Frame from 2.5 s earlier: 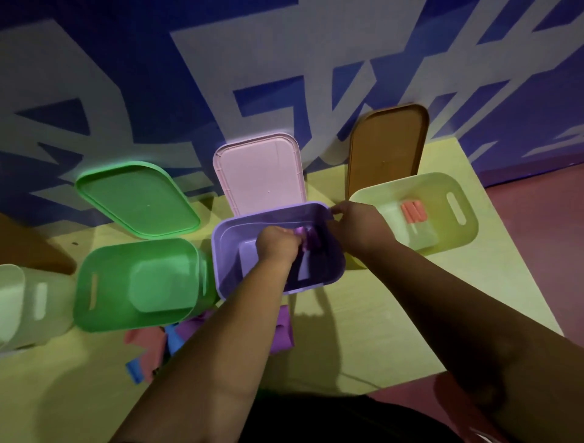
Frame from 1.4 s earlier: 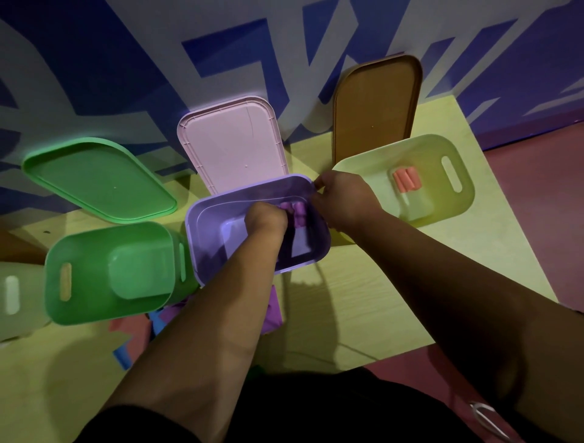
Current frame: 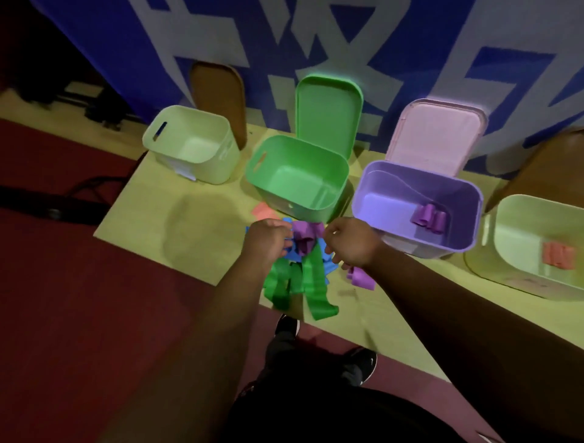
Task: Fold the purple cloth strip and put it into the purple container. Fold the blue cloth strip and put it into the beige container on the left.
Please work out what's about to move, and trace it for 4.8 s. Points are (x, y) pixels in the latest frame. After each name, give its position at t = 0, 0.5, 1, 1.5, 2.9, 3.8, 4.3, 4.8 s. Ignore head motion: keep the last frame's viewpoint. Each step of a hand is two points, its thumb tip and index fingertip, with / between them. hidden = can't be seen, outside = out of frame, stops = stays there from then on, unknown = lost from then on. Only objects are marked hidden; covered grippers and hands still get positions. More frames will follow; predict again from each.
blue cloth strip: (294, 252) (285, 248) (280, 234) (262, 190) (262, 58) (240, 48) (237, 35) (238, 12)
left hand: (286, 233)/(292, 231) (270, 258)/(279, 246) (278, 242)/(277, 233) (258, 189)/(257, 174) outside outside outside outside
right hand: (333, 237)/(328, 245) (296, 257)/(287, 246) (294, 250)/(280, 240) (279, 185)/(280, 176) (298, 1)/(284, 13) outside outside outside

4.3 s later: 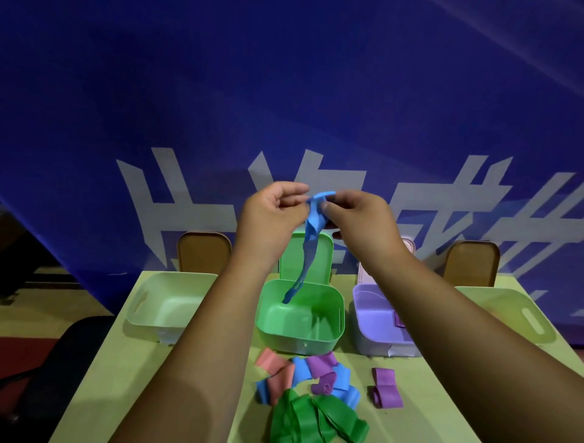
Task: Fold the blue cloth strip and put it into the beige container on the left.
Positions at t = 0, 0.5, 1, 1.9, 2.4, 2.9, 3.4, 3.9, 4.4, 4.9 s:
blue cloth strip: (310, 239) (311, 227) (307, 253) (345, 270) (358, 253) (368, 243) (379, 240) (386, 261) (377, 245) (355, 246)
left hand: (302, 210)/(306, 191) (286, 213)/(298, 196) (272, 222)/(284, 219) (330, 226)/(336, 227) (351, 209)/(356, 220) (364, 194)/(369, 202) (371, 202)/(377, 197) (377, 204)/(380, 199) (365, 210)/(367, 201) (347, 206)/(347, 188)
right hand: (326, 204)/(318, 203) (333, 210)/(327, 218) (335, 212)/(334, 217) (351, 235)/(350, 237) (366, 226)/(370, 227) (378, 201)/(376, 199) (392, 198)/(395, 198) (394, 204)/(397, 204) (377, 208)/(376, 200) (353, 198)/(356, 194)

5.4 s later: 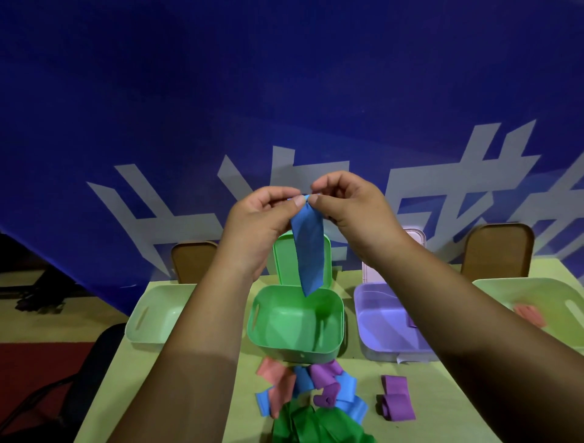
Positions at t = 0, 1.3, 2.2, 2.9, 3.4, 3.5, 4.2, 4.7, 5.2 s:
blue cloth strip: (308, 243) (307, 247) (314, 240) (326, 238) (329, 236) (334, 233) (320, 234) (313, 233) (321, 251)
left hand: (299, 203)/(299, 196) (302, 203)/(299, 193) (308, 203)/(304, 190) (315, 201)/(314, 193) (315, 205)/(313, 187) (315, 199)/(312, 188) (311, 204)/(305, 182) (314, 198)/(311, 186) (321, 207)/(320, 196)
right hand: (311, 200)/(314, 191) (315, 200)/(317, 191) (321, 197)/(323, 189) (331, 194)/(332, 188) (331, 192)/(329, 191) (332, 192)/(331, 187) (331, 191)/(327, 189) (332, 193)/(330, 191) (318, 197)/(316, 213)

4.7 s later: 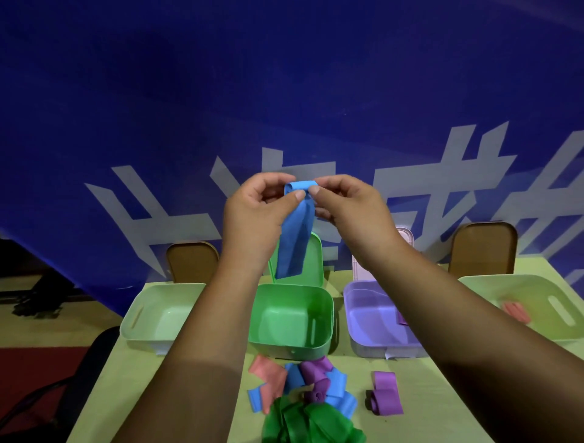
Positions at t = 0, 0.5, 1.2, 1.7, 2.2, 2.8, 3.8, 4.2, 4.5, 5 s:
blue cloth strip: (297, 227) (303, 244) (301, 238) (304, 233) (299, 228) (302, 227) (300, 220) (302, 233) (313, 250) (321, 271)
left hand: (297, 194)/(293, 182) (303, 202)/(302, 191) (299, 204)/(297, 198) (296, 204)/(292, 187) (293, 198)/(288, 188) (297, 200)/(287, 189) (291, 202)/(287, 194) (292, 221)/(288, 201) (301, 228)/(295, 219) (311, 256)/(308, 236)
right hand: (314, 189)/(313, 188) (299, 192)/(300, 209) (302, 197)/(298, 206) (312, 190)/(304, 194) (311, 197)/(308, 189) (309, 198)/(308, 189) (308, 197)/(305, 190) (313, 203)/(305, 204) (322, 223)/(315, 212) (330, 239)/(322, 247)

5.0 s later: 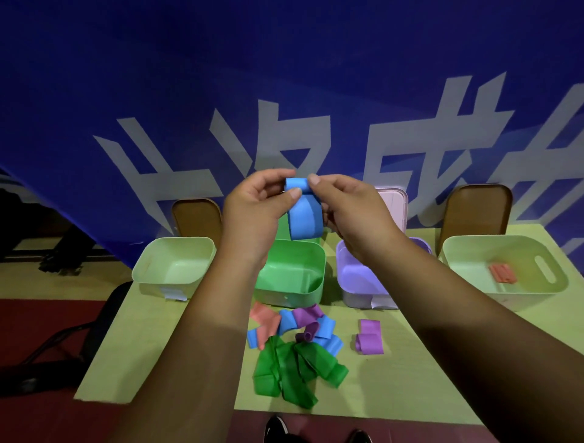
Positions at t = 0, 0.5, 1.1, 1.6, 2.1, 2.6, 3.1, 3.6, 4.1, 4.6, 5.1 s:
blue cloth strip: (304, 208) (290, 211) (280, 213) (268, 216) (255, 215) (235, 215) (188, 222) (187, 240) (214, 266) (221, 269) (214, 267)
left hand: (295, 195)/(293, 175) (279, 192)/(278, 191) (266, 215)/(266, 195) (267, 214)/(257, 202) (253, 228)/(246, 203) (235, 221)/(235, 207) (188, 224)/(189, 215) (188, 239)/(185, 237) (208, 260)/(210, 263) (213, 263)/(215, 265) (206, 255)/(206, 259)
right hand: (313, 179)/(306, 188) (301, 196)/(297, 183) (291, 195)/(286, 194) (277, 217)/(279, 207) (262, 227)/(262, 199) (238, 227)/(243, 202) (191, 235)/(202, 218) (200, 242)/(203, 239) (213, 250)/(218, 248) (211, 249)/(216, 247) (213, 243)/(215, 250)

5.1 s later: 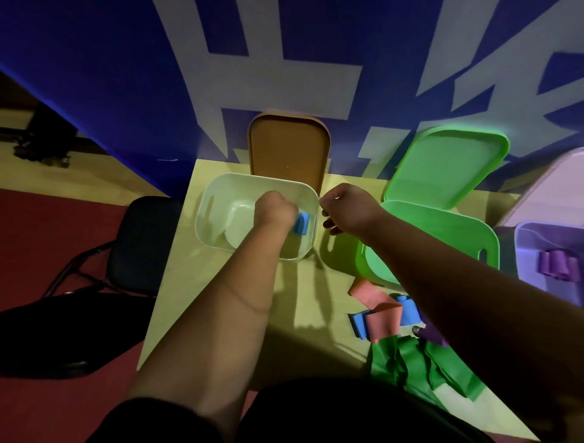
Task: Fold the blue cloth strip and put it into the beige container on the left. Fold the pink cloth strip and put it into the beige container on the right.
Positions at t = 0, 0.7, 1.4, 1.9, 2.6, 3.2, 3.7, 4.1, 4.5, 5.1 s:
pink cloth strip: (379, 309) (379, 309) (376, 304) (389, 309) (454, 279) (484, 308) (543, 282) outside outside outside
green cloth strip: (384, 361) (384, 361) (384, 361) (384, 361) (434, 322) (415, 378) stops
left hand: (290, 204)/(289, 210) (351, 260)/(358, 265) (389, 352)/(374, 317) (407, 324)/(396, 334) (473, 303)/(471, 305) (524, 354)/(549, 335) (568, 279)/outside outside outside outside
right hand: (324, 202)/(323, 210) (398, 280)/(387, 287) (440, 343)/(428, 338) (446, 350)/(441, 350) (494, 328)/(484, 333) (517, 330)/(507, 296) outside/(576, 337) outside outside outside

